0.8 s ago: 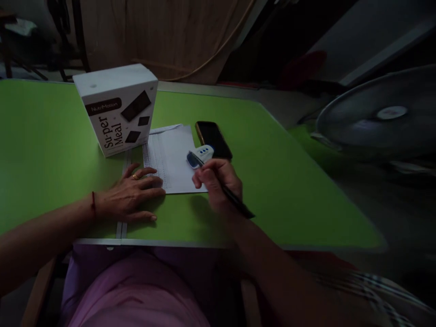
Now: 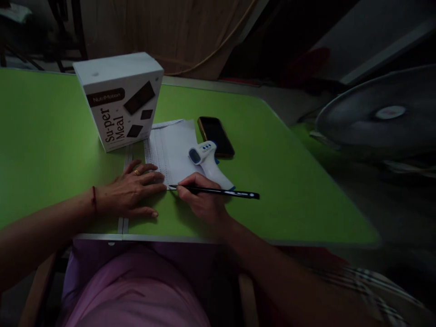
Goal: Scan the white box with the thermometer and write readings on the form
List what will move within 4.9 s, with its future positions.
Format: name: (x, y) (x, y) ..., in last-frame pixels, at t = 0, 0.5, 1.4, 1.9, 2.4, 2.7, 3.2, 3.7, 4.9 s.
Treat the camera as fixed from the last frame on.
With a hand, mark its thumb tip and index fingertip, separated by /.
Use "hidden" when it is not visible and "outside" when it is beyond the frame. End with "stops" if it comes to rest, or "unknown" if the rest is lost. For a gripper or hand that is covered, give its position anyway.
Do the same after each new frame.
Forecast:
black pen: (214, 192) (212, 192) (213, 191) (212, 191) (212, 191) (220, 188) (213, 189) (217, 188) (181, 171)
left hand: (159, 217)/(168, 191) (159, 217)/(168, 192) (159, 217)/(168, 191) (159, 217)/(167, 191) (159, 217)/(167, 191) (159, 216)/(167, 191) (159, 216)/(167, 190) (158, 216)/(168, 191) (131, 153)/(116, 115)
right hand: (179, 186)/(179, 190) (178, 187)/(179, 191) (179, 187)/(182, 192) (180, 186)/(182, 191) (180, 186)/(182, 191) (184, 184)/(186, 189) (181, 184)/(183, 189) (183, 184)/(185, 189) (181, 159)/(169, 152)

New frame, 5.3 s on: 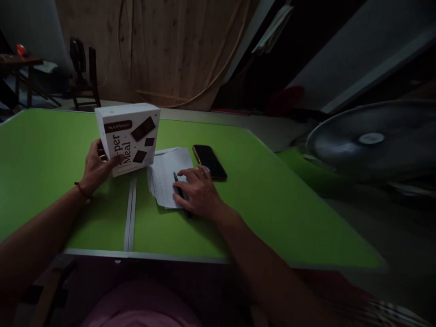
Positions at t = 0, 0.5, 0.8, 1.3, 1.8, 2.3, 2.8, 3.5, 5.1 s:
white Super Meal box: (130, 141) (168, 170) (167, 170) (166, 169) (165, 167) (165, 166) (164, 166) (165, 166) hidden
white and blue infrared thermometer: (204, 170) (203, 180) (206, 181) (196, 189) (188, 179) (188, 180) (186, 177) (221, 181) (203, 182)
black pen: (181, 193) (191, 211) (191, 211) (191, 211) (191, 211) (191, 211) (191, 211) (191, 211) (205, 176)
left hand: (125, 158)/(110, 144) (148, 182)/(143, 170) (148, 180)/(147, 171) stops
right hand: (176, 190)/(173, 185) (195, 181)/(200, 171) (199, 185)/(207, 185) (195, 183)/(181, 180) (184, 173)/(176, 176) (185, 174)/(175, 178) (182, 170)/(173, 177) (224, 175)/(207, 179) (195, 189)/(186, 171)

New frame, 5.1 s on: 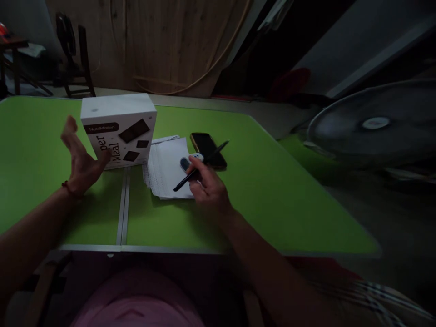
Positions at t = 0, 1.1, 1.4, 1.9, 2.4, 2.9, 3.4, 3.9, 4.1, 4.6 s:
black pen: (201, 166) (207, 190) (215, 203) (209, 206) (208, 208) (209, 206) stops
right hand: (191, 180)/(182, 161) (201, 181)/(187, 185) (185, 193)/(185, 194) (177, 200)/(177, 205) (177, 200)/(177, 206) (178, 200)/(177, 205) stops

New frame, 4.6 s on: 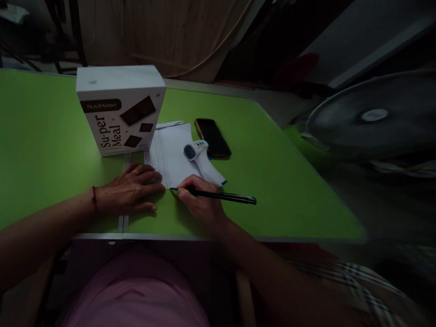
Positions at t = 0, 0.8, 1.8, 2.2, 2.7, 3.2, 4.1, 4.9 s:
white Super Meal box: (123, 114) (123, 114) (123, 114) (123, 114) (123, 114) (135, 125) (150, 140) (150, 144)
white and blue infrared thermometer: (202, 160) (202, 160) (202, 160) (202, 160) (202, 160) (202, 160) (198, 155) (184, 138)
black pen: (213, 194) (214, 193) (215, 193) (225, 196) (188, 186) (181, 190) stops
left hand: (158, 211)/(164, 190) (158, 211)/(164, 191) (159, 211)/(164, 191) (158, 211)/(164, 191) (157, 199)/(158, 190) unknown
right hand: (181, 189)/(181, 194) (182, 187)/(182, 192) (183, 187)/(183, 192) (188, 184)/(188, 188) (187, 167)/(174, 163) (190, 162)/(181, 157) (189, 162)/(199, 163) (182, 138)/(172, 155)

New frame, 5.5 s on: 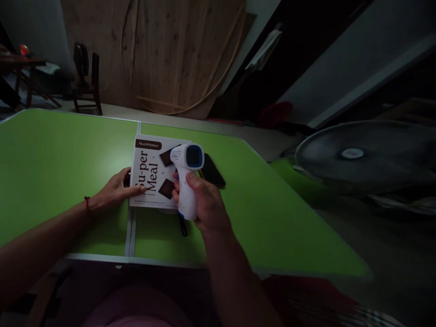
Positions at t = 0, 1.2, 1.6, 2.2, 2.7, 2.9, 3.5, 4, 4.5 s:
white Super Meal box: (159, 173) (154, 164) (141, 153) (120, 139) (122, 135) stops
white and blue infrared thermometer: (187, 177) (228, 204) (201, 192) (177, 169) (181, 180) (177, 193) (186, 190) (198, 174) (198, 174)
black pen: (183, 224) (183, 224) (183, 224) (183, 224) (148, 184) (160, 168) (158, 170) (179, 182) (203, 190)
stack of white paper forms: (171, 212) (171, 212) (171, 212) (174, 182) (175, 194) (169, 207) (170, 226) (179, 227) (179, 227)
left hand: (146, 189)/(144, 176) (142, 179)/(133, 168) (134, 172)/(122, 157) (114, 162)/(95, 136) (138, 188)/(136, 192) (148, 174)/(147, 178) (146, 183)/(149, 182) (172, 194)/(168, 197) (163, 220)/(160, 200)
right hand: (185, 172)/(175, 180) (217, 202)/(196, 196) (194, 187)/(185, 191) (171, 171)/(173, 168) (175, 181)/(175, 176) (171, 199)/(173, 189) (180, 199)/(188, 198) (175, 189)/(166, 183) (179, 185)/(173, 185)

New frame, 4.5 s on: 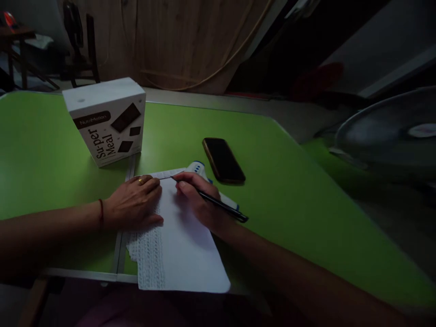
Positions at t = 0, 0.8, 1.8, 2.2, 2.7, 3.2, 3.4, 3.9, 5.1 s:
black pen: (210, 199) (209, 190) stops

